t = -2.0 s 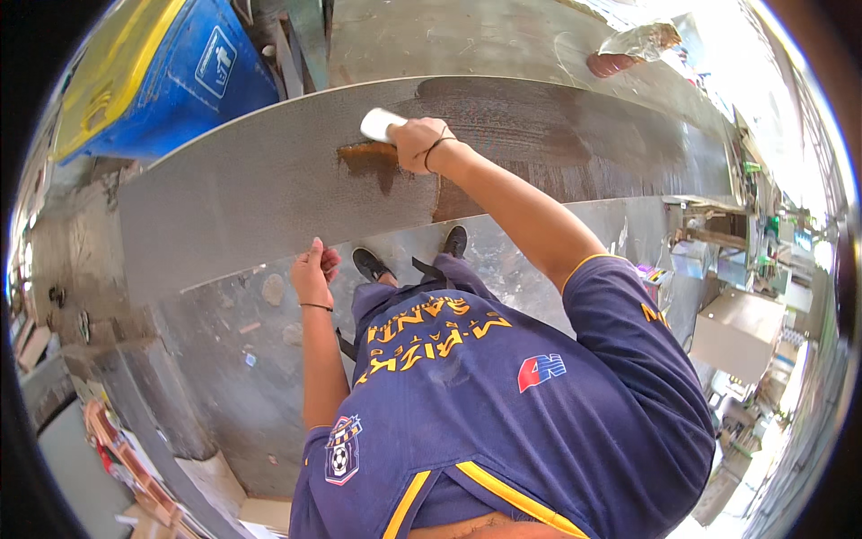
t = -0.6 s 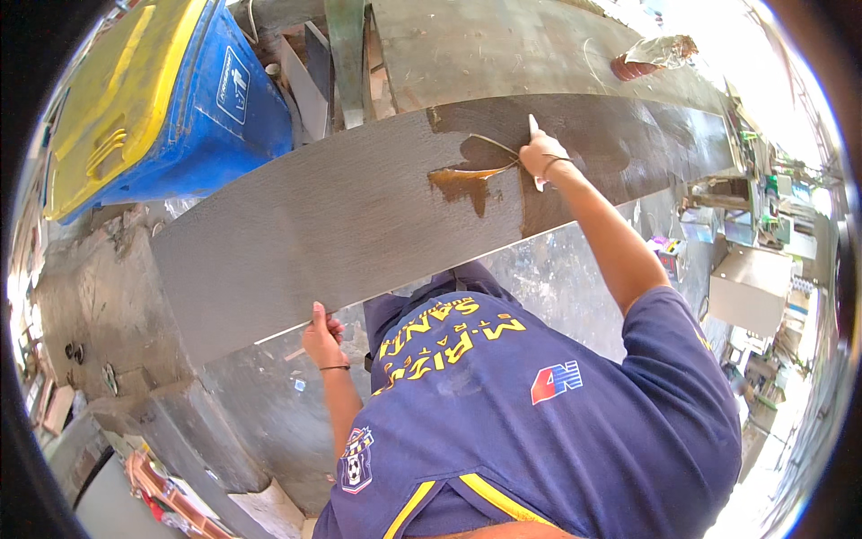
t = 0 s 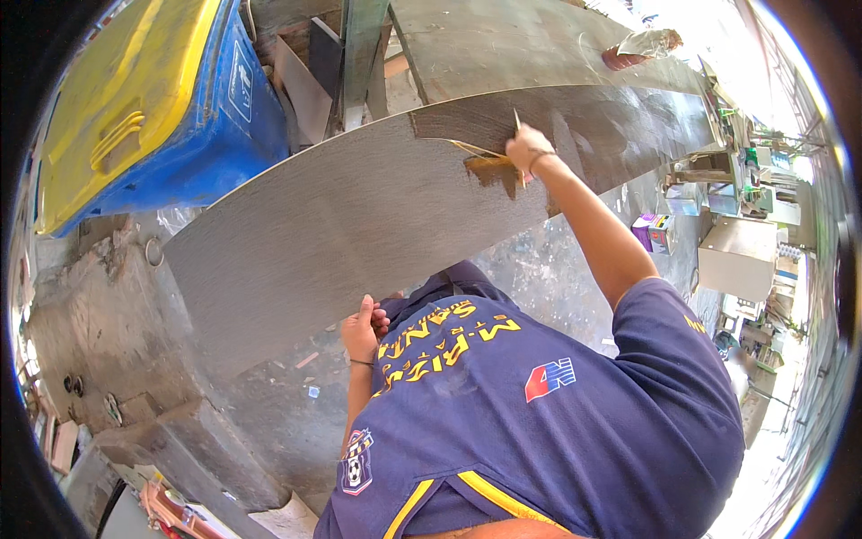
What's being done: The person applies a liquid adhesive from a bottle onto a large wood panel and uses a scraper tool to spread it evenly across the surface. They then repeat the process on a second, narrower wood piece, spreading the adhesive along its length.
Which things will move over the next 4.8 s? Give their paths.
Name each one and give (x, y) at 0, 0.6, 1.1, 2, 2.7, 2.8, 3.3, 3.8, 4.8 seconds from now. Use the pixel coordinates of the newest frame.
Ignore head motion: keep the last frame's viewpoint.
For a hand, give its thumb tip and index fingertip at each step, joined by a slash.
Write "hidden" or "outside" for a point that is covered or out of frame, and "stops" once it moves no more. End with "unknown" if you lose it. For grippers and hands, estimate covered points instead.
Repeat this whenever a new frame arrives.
white plastic scraper: (519, 141) (441, 104) (502, 180) (278, 144) (312, 183) (334, 182) (502, 158) (531, 211) (442, 209)
long dark laminate sheet: (505, 164) (494, 163) (488, 163) (461, 156) (501, 146) (506, 157) (544, 145) (556, 143) (526, 150)
left hand: (365, 297)/(377, 309) (363, 290)/(378, 309) (367, 292)/(381, 310) (371, 287)/(386, 305) (361, 288)/(374, 301) (357, 289)/(370, 301) (345, 285)/(354, 301) (345, 288)/(354, 302) (351, 279)/(358, 292)
right hand: (500, 134)/(505, 106) (437, 128)/(436, 109) (492, 173)/(502, 140) (274, 155)/(282, 151) (345, 174)/(314, 186) (367, 168)/(336, 185) (541, 157)/(504, 158) (563, 217)/(536, 213) (481, 219)/(457, 213)

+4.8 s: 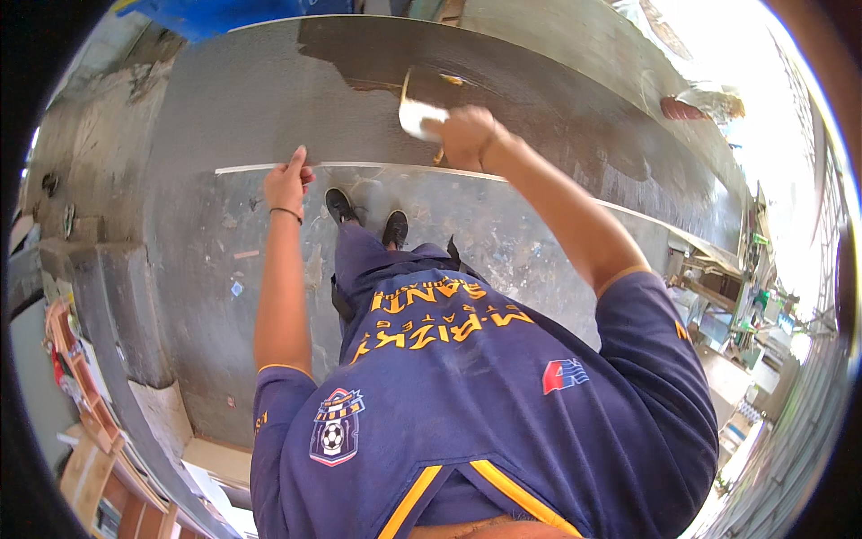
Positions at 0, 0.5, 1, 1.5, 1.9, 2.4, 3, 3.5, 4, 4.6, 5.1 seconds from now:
white plastic scraper: (423, 120) (372, 109) (342, 78) (316, 42) (284, 177) (312, 185) (547, 105) (362, 102) (443, 104) (489, 114) (405, 59)
long dark laminate sheet: (539, 115) (520, 101) (501, 94) (484, 90) (470, 95) (537, 130) (524, 124) (539, 125) (533, 113) (509, 97) (493, 86)
left hand: (304, 147)/(305, 166) (285, 155)/(288, 169) (239, 156)/(244, 167) (231, 156)/(232, 165) (195, 161)/(202, 168) (173, 159)/(170, 154) (175, 168)/(170, 162) (185, 144)/(177, 147) (212, 139)/(209, 138) (231, 134)/(227, 141) (235, 140)/(238, 146)
right hand: (457, 148)/(437, 133) (405, 136)/(386, 122) (372, 107)/(349, 92) (343, 59)/(329, 48) (321, 181)/(298, 166) (356, 207)/(342, 180) (543, 122)/(546, 121) (384, 122)/(369, 110) (458, 133)/(452, 114) (491, 107)/(498, 109) (398, 31)/(409, 39)

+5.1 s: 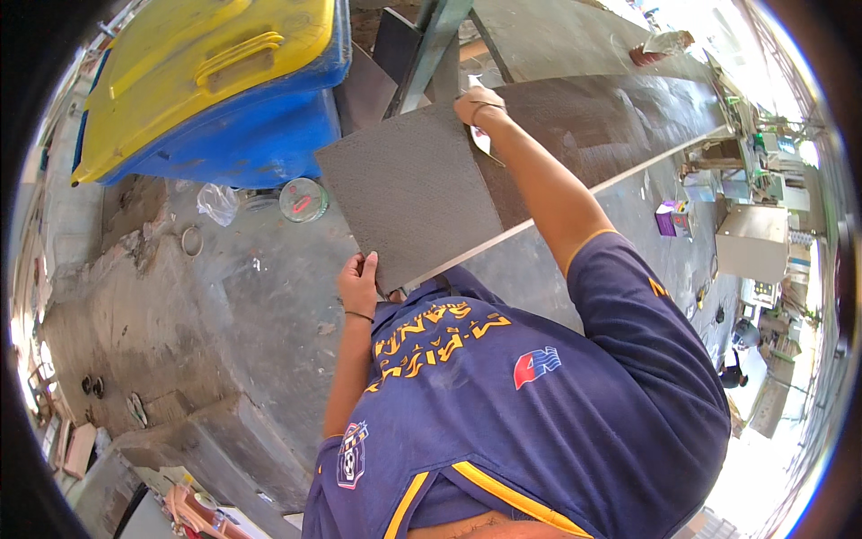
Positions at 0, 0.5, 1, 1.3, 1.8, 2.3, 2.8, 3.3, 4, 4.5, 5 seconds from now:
white plastic scraper: (480, 124) (487, 125) (376, 120) (381, 177) (360, 139) (383, 130) (401, 138) (419, 162) (393, 210) (378, 264) (420, 221)
long dark laminate sheet: (579, 132) (579, 126) (582, 132) (582, 127) (565, 131) (579, 131) (574, 132) (568, 141) (567, 138) (555, 146) (555, 146)
left hand: (373, 255)/(372, 259) (378, 240)/(378, 245) (376, 235)/(373, 250) (374, 235)/(373, 249) (380, 235)/(380, 250) (388, 242)/(389, 254) (398, 267)/(396, 282) (400, 271)/(402, 284) (391, 276)/(404, 281) (336, 312)/(353, 296) (320, 285)/(328, 271)
right hand: (463, 101)/(468, 104) (474, 118)/(482, 118) (378, 130)/(380, 125) (407, 192)/(397, 166) (352, 145)/(359, 139) (392, 167)/(388, 144) (409, 161)/(412, 155) (419, 182)/(413, 166) (425, 225)/(417, 216) (411, 268)/(392, 262) (456, 223)/(423, 215)

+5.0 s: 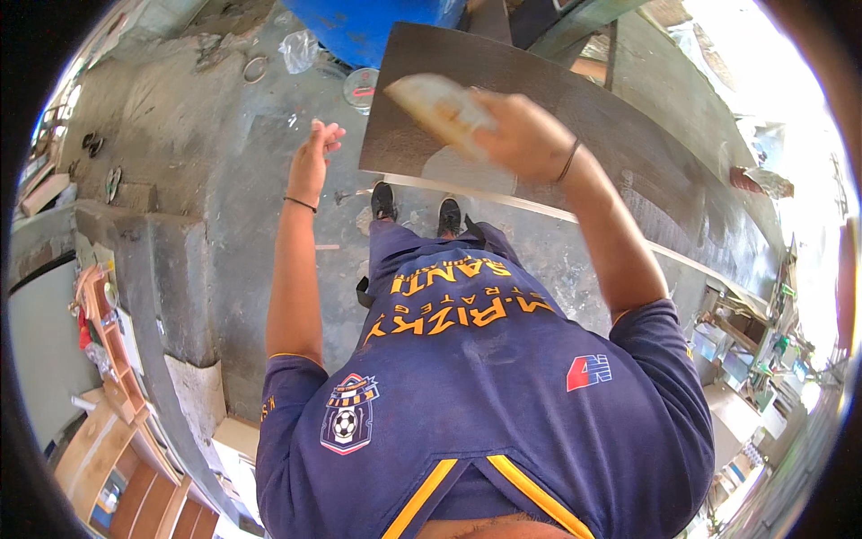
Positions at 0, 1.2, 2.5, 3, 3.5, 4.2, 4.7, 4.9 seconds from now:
white plastic scraper: (439, 110) (477, 124) (538, 177) (472, 156) (636, 185) (661, 226) (657, 207) (635, 248)
long dark laminate sheet: (626, 172) (636, 176) (659, 190) (655, 193) (641, 178) stops
left hand: (318, 124)/(337, 128) (362, 132)/(363, 141) (363, 137)/(351, 141) (338, 150)/(328, 147) (395, 332)/(404, 328) (449, 316)/(451, 309) (548, 207)/(526, 198) (543, 205)/(522, 201)
right hand: (470, 134)/(446, 110) (518, 152)/(493, 129) (560, 195)/(554, 170) (482, 171)/(468, 162) (619, 197)/(615, 194) (632, 220)/(632, 208) (636, 221)/(633, 217) (621, 265)/(616, 258)

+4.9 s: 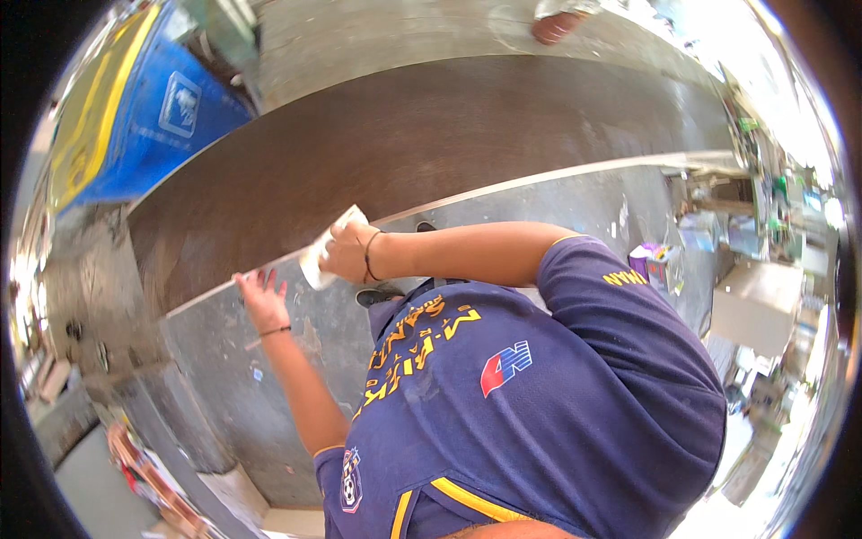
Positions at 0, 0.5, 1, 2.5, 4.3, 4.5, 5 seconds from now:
white plastic scraper: (330, 248) (585, 3) outside outside hidden hidden hidden
long dark laminate sheet: (444, 132) (444, 132) (415, 142) (356, 90) (344, 527) outside outside
left hand: (234, 278)/(255, 269) (279, 262)/(300, 259) (279, 255)/(292, 250) (214, 476)/(181, 405) outside outside outside
right hand: (349, 269)/(345, 263) (585, 14)/(590, 2) outside (589, 141)/(568, 150) (533, 463)/(510, 439) (522, 520)/(497, 498) outside

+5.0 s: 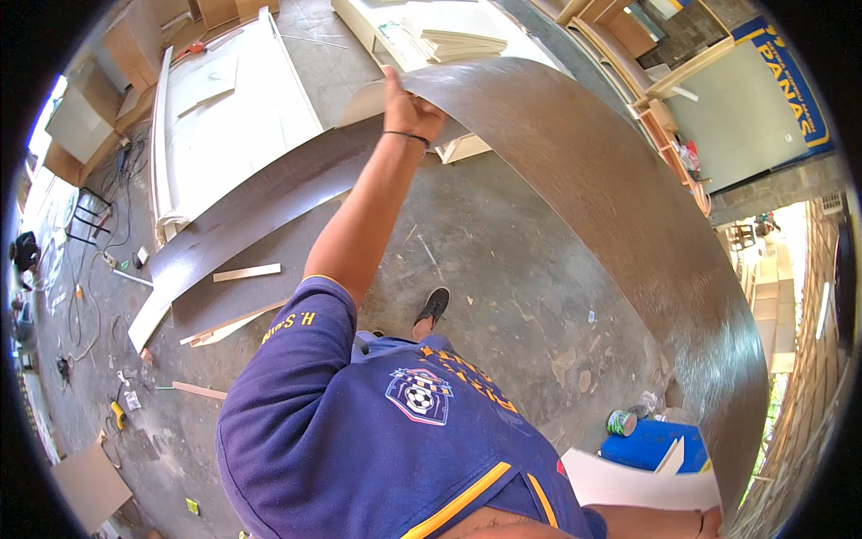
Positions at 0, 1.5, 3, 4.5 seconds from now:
long dark laminate sheet: (640, 222) outside (310, 74) (307, 107)
left hand: (387, 71)/(429, 70) (191, 214)/(194, 180) (155, 123)/(160, 121) (271, 150)/(250, 162)
right hand: (715, 478)/(713, 467) outside (460, 47)/(450, 55) (443, 66)/(448, 84)

